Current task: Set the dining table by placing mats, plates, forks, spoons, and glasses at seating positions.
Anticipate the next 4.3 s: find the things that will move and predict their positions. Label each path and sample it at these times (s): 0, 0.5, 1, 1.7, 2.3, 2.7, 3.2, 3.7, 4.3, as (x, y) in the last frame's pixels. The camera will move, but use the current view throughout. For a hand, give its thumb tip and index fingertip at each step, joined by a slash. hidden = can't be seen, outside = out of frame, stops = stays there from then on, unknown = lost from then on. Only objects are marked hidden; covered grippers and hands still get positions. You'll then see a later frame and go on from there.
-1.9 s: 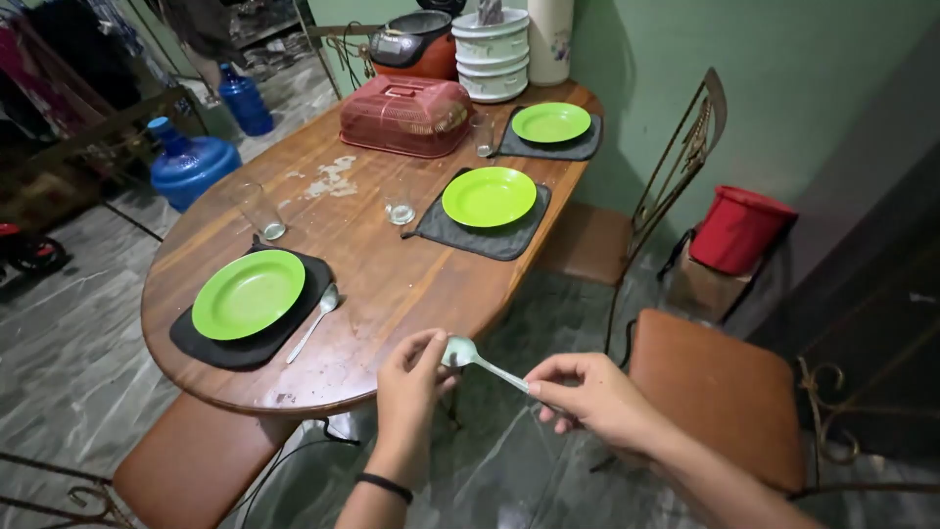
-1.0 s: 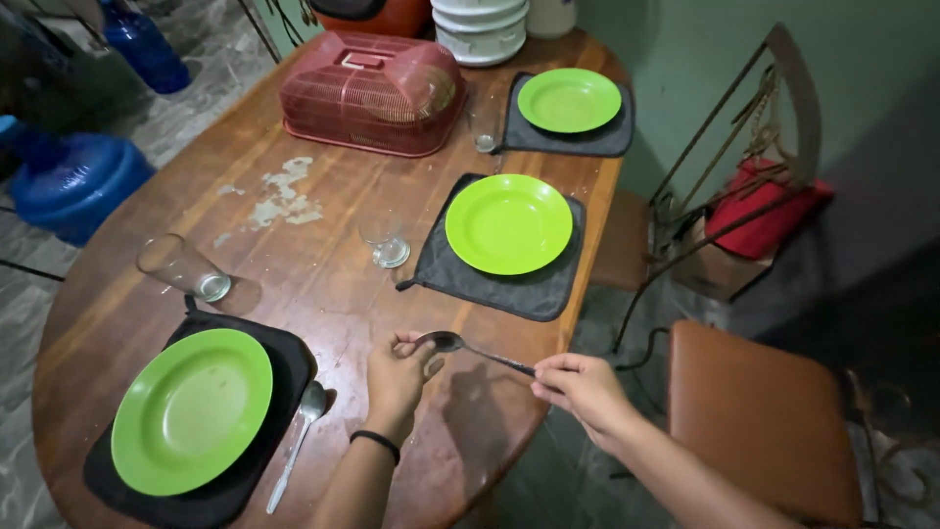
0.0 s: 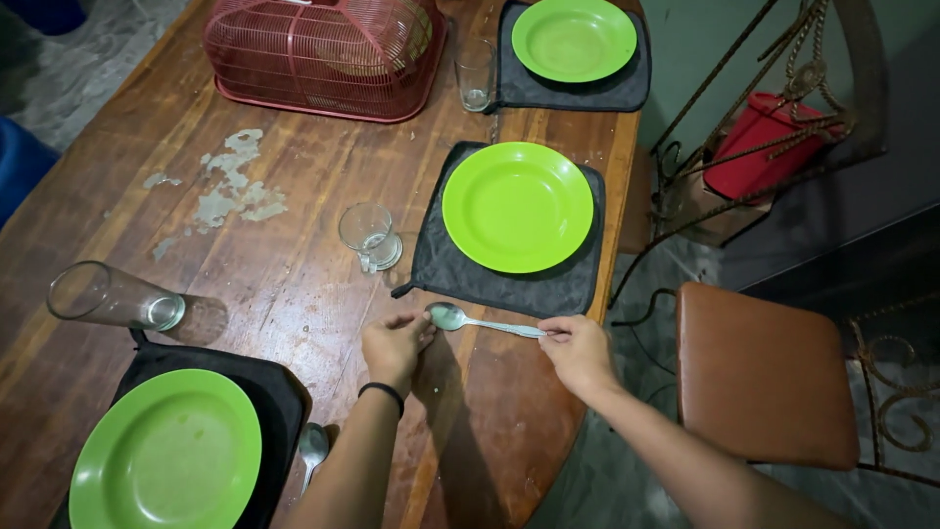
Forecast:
left hand: (426, 314)/(426, 317) (403, 329)/(384, 320) (563, 378)/(563, 374) outside unknown
right hand: (543, 337)/(544, 325) (554, 327)/(555, 319) (581, 352)/(576, 397) outside unknown

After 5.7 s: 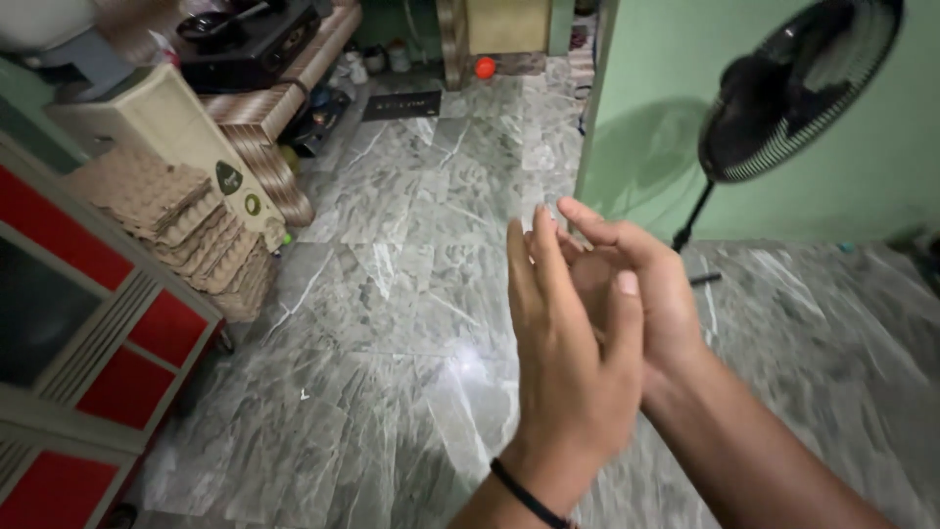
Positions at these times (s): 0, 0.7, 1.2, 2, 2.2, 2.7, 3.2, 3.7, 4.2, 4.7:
left hand: (628, 279)/(541, 211) (612, 73)/(567, 53) outside/(433, 34) outside outside outside outside outside outside outside
right hand: (582, 216)/(535, 230) (561, 35)/(510, 65) (389, 57)/(407, 35) outside (413, 10)/(405, 1) outside/(418, 0) outside outside outside outside

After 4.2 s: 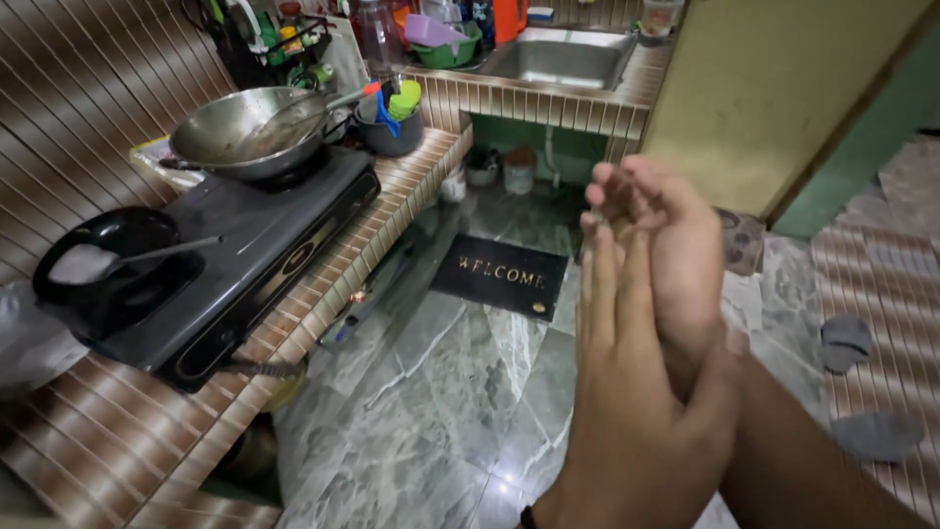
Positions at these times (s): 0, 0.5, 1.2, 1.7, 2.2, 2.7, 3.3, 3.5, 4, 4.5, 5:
left hand: (734, 341)/(630, 231) (579, 108)/(551, 86) (410, 23)/(424, 49) (395, 19)/(410, 32) (438, 22)/(450, 29) (430, 56)/(437, 61) (420, 121)/(417, 115) (417, 124)/(415, 118) (418, 120)/(415, 120) (420, 116)/(418, 117) (419, 50)/(408, 44)
right hand: (648, 172)/(629, 164) (550, 81)/(519, 103) (394, 74)/(401, 59) (416, 55)/(418, 37) (463, 61)/(457, 40) (445, 88)/(435, 85) (431, 98)/(422, 96) (432, 97)/(417, 90) (434, 104)/(419, 103) (434, 108)/(422, 106) (421, 34)/(422, 40)

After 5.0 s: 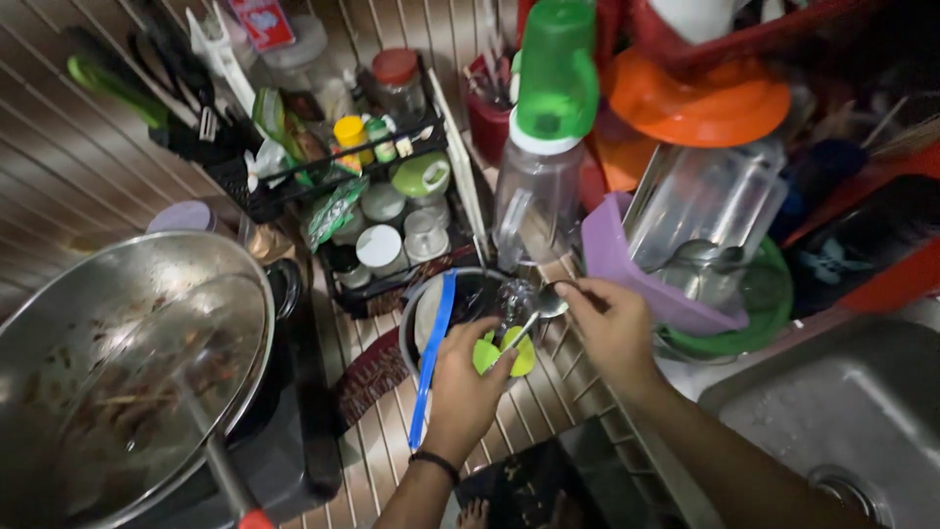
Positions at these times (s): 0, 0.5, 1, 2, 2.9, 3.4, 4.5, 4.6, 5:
metal spoon: (529, 323) (570, 278) (678, 263) (694, 187) (707, 128) (700, 131) stops
left hand: (511, 351)/(494, 323) (551, 300)/(570, 311) (656, 281)/(673, 293) (694, 173)/(691, 187) (700, 125)/(698, 132) (696, 123)/(693, 130) (691, 122)/(691, 133) (691, 121)/(690, 133) (699, 119)/(698, 126)
right hand: (562, 291)/(563, 293) (629, 241)/(596, 232) (738, 229)/(707, 224) (814, 85)/(795, 91) (748, 47)/(754, 30) (757, 28)/(733, 6) outside outside outside

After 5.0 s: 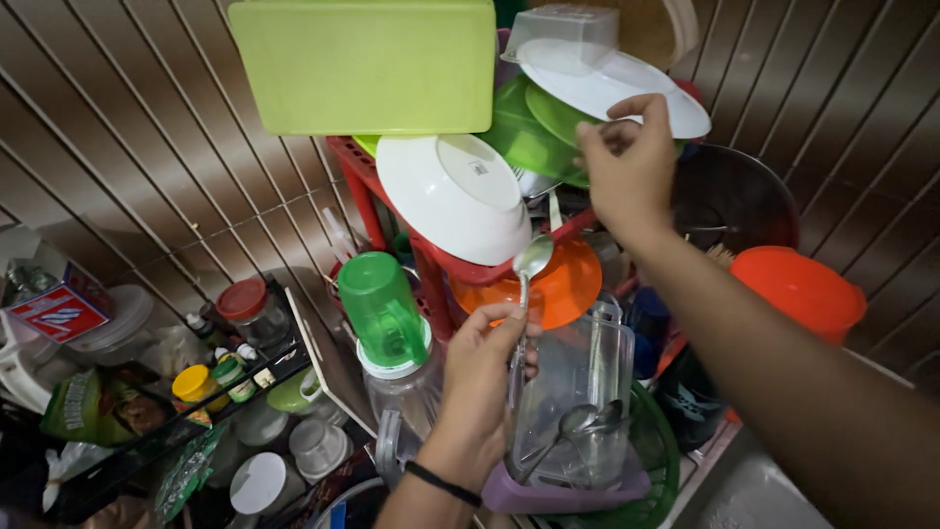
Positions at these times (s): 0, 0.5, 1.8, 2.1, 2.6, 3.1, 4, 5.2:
metal fork: (590, 150) (627, 198) outside hidden hidden hidden hidden hidden
left hand: (519, 312)/(523, 313) (515, 319)/(519, 316) outside unknown
right hand: (584, 126)/(611, 116) (689, 179)/(680, 179) outside unknown

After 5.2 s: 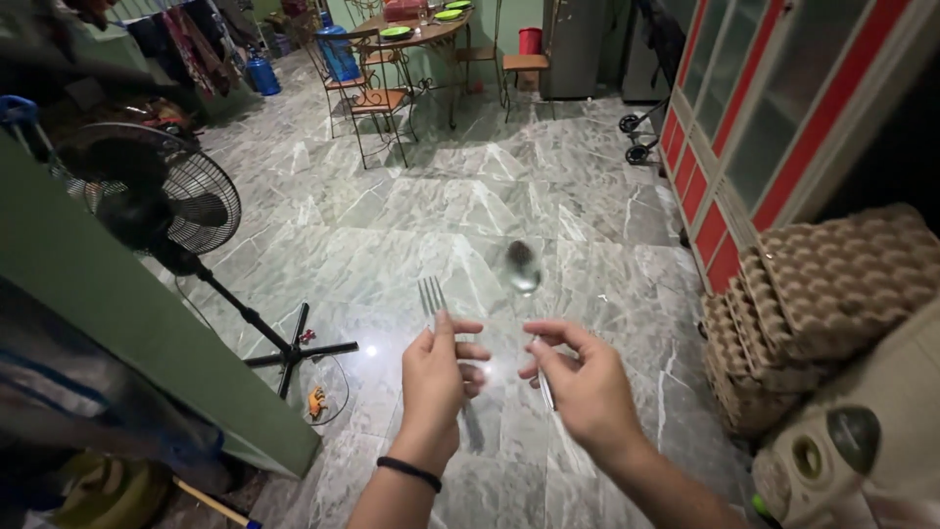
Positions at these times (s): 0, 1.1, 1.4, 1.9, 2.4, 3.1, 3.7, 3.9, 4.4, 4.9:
metal spoon: (532, 323) (518, 133) (484, 104) (498, 85) (539, 57) (525, 33) (512, 20) (512, 12) (515, 7) (508, 4)
metal fork: (446, 353) (501, 143) (459, 88) (471, 74) (519, 74) (505, 21) (489, 29) (497, 20) (504, 15) (497, 8)
left hand: (443, 316)/(476, 331) (497, 116)/(505, 130) (481, 92)/(476, 92) (478, 68)/(477, 81) (516, 51)/(525, 58) (514, 24)/(510, 25) (492, 15)/(494, 22) (498, 4)/(499, 12) (508, 5)/(507, 11) (499, 0)/(500, 4)
right hand: (536, 349)/(527, 334) (521, 137)/(517, 141) (487, 109)/(486, 112) (500, 88)/(498, 91) (542, 59)/(539, 61) (528, 36)/(528, 39) (515, 20)/(513, 26) (514, 13)/(514, 17) (522, 10)/(521, 12) (515, 8)/(514, 9)

